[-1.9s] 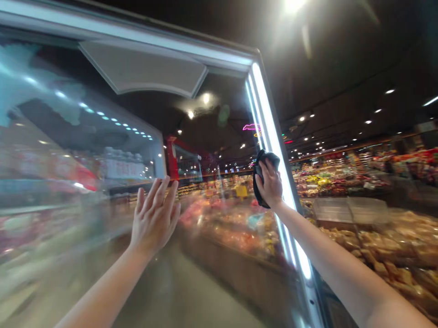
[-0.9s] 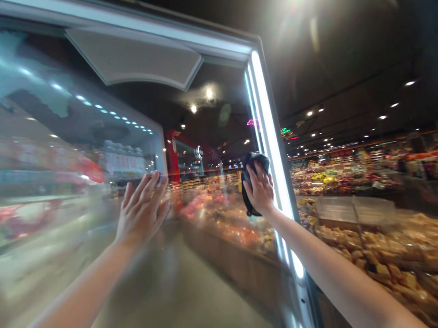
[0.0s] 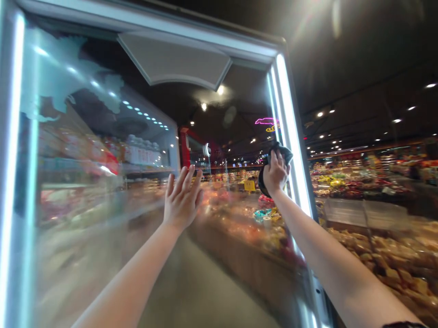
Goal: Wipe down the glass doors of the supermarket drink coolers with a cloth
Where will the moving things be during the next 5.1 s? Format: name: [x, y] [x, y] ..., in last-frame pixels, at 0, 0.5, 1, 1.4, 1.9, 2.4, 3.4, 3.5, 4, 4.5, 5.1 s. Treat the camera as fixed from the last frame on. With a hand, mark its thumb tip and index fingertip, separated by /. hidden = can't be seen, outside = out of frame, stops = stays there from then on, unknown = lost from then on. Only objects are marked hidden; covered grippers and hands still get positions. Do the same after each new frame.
dark grey and yellow cloth: [275, 169] [281, 177] [246, 196] [220, 198] [202, 185] [195, 172] [167, 207] [158, 189] [132, 217] [85, 255] [64, 268]
glass cooler door with lit frame: [171, 260] [168, 260] [159, 286] [157, 290] [167, 287] [168, 284] [167, 301] [169, 295] [163, 304] [157, 305] [156, 304]
left hand: [201, 192]/[202, 171] [200, 192]/[201, 172] [167, 210]/[169, 187] [129, 221]/[121, 197] [129, 223]/[121, 201] [128, 223]/[118, 203] [73, 270]/[54, 247] [68, 274]/[47, 251] [30, 298]/[2, 272] outside outside
right hand: [267, 166]/[270, 152] [269, 174]/[270, 162] [237, 195]/[234, 181] [205, 199]/[200, 189] [190, 186]/[183, 170] [180, 169]/[182, 153] [145, 212]/[135, 195] [135, 193]/[132, 172] [105, 226]/[91, 207] [54, 263]/[25, 248] [14, 285]/outside

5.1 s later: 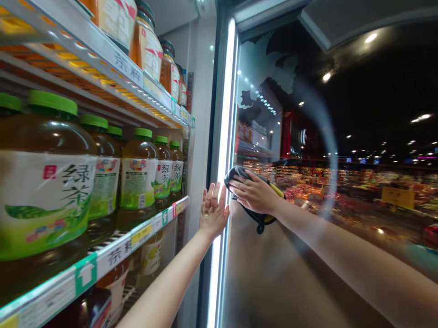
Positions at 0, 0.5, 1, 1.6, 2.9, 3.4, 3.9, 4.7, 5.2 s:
dark grey and yellow cloth: [253, 195] [251, 211] [254, 208] [257, 204] [372, 200] [413, 216] outside outside outside
glass cooler door with lit frame: [325, 260] [330, 267] [333, 268] [343, 270] [375, 277] [368, 264] [368, 254] [377, 249] [388, 245]
left hand: [226, 204]/[225, 186] [225, 207]/[222, 189] [225, 204]/[223, 186] [234, 196]/[232, 178] [300, 199]/[310, 178] [333, 208]/[349, 187] [359, 216]/[386, 195] [401, 223]/[436, 200] [404, 223]/[435, 198]
right hand: [237, 193]/[227, 185] [231, 209]/[227, 197] unknown

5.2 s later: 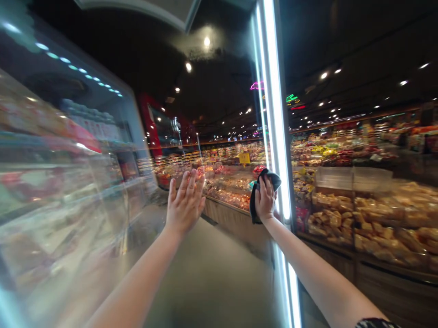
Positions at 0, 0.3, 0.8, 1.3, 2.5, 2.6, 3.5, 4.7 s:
dark grey and yellow cloth: [264, 193] [265, 174] [270, 184] [271, 190] [265, 227] [268, 212] [241, 238] [177, 255]
glass cooler door with lit frame: [190, 223] [190, 216] [193, 212] [193, 212] [186, 222] [186, 222] [183, 233] [185, 236]
left hand: [204, 197]/[204, 177] [204, 197]/[205, 178] [204, 198]/[206, 177] [204, 198]/[207, 176] [204, 199]/[205, 177] [204, 199]/[204, 177] [185, 216]/[189, 193] [203, 256]/[194, 234]
right hand: [258, 187]/[260, 174] [261, 173]/[261, 162] [266, 183]/[269, 171] [268, 190]/[270, 178] [257, 223]/[254, 210] [260, 211]/[262, 198] [234, 238]/[224, 230] [210, 226]/[194, 216]

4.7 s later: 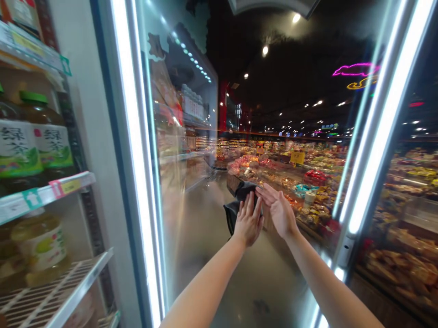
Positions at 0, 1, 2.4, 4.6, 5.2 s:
dark grey and yellow cloth: [243, 207] [237, 212] [176, 198] [141, 215] [161, 227]
glass cooler door with lit frame: [253, 196] [266, 192] [249, 192] hidden [253, 186]
left hand: [260, 217]/[259, 198] [248, 219]/[252, 204] [190, 197]/[184, 182] [161, 211]/[152, 197] [175, 220]/[165, 206]
right hand: [280, 195]/[264, 184] [275, 216]/[271, 206] [270, 213]/[267, 206] unknown

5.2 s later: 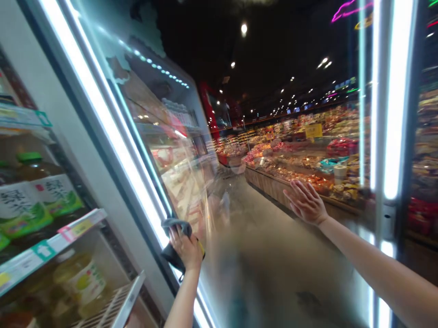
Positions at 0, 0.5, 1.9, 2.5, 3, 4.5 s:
dark grey and yellow cloth: [180, 242] [183, 239] [242, 234] [244, 230] [267, 226] [316, 203]
glass cooler door with lit frame: [264, 178] [262, 179] [258, 177] [261, 173] [261, 164] [276, 166]
left hand: [192, 232]/[179, 221] [197, 233]/[186, 223] [256, 238]/[262, 224] [258, 232]/[261, 218] [276, 231]/[286, 219] [322, 211]/[340, 206]
right hand: [291, 201]/[283, 192] [292, 203]/[287, 192] [292, 200]/[285, 189] [296, 199]/[286, 188] [362, 200]/[340, 193] [388, 197]/[365, 191]

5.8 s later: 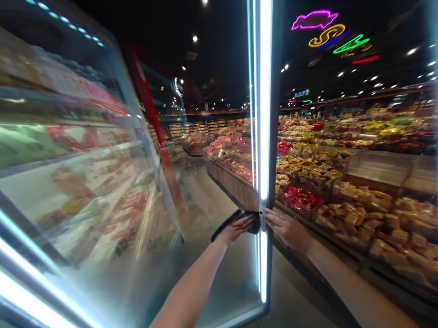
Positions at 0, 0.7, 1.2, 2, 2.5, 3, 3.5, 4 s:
dark grey and yellow cloth: [240, 223] [223, 238] [213, 247] [147, 257] [171, 263] [159, 274] [131, 279] [89, 295]
glass cooler door with lit frame: [185, 169] [181, 172] [178, 181] [172, 219] [182, 246] [180, 247] [173, 263] [170, 255]
left hand: [241, 223]/[253, 218] [231, 242]/[237, 233] [219, 250]/[229, 242] [167, 252]/[163, 241] [185, 260]/[187, 250] [173, 272]/[179, 261] [148, 275]/[147, 262] [102, 286]/[88, 276]
right hand: [274, 224]/[263, 221] [263, 233]/[252, 226] [249, 239]/[236, 231] [219, 246]/[205, 245] [218, 249]/[209, 243] [214, 254]/[205, 247] [184, 276]/[172, 271] [185, 271]/[175, 265]

